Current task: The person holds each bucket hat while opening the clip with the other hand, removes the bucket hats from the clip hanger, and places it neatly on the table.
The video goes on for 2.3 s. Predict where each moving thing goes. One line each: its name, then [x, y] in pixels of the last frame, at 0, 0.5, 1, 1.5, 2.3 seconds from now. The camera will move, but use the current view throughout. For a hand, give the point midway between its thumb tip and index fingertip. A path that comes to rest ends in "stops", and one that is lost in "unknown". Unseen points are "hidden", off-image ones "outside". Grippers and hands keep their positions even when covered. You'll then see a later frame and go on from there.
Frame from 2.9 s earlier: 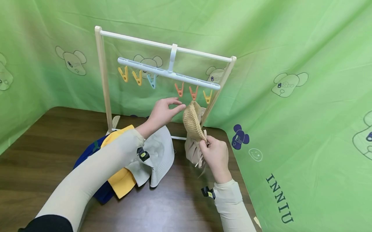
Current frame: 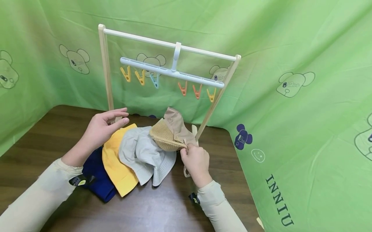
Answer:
tan woven bucket hat: [171, 133] [171, 136] [171, 140] stops
left hand: [139, 118] [134, 121] [133, 124] [135, 128] [142, 135]
right hand: [197, 152] [195, 159] [188, 166] stops

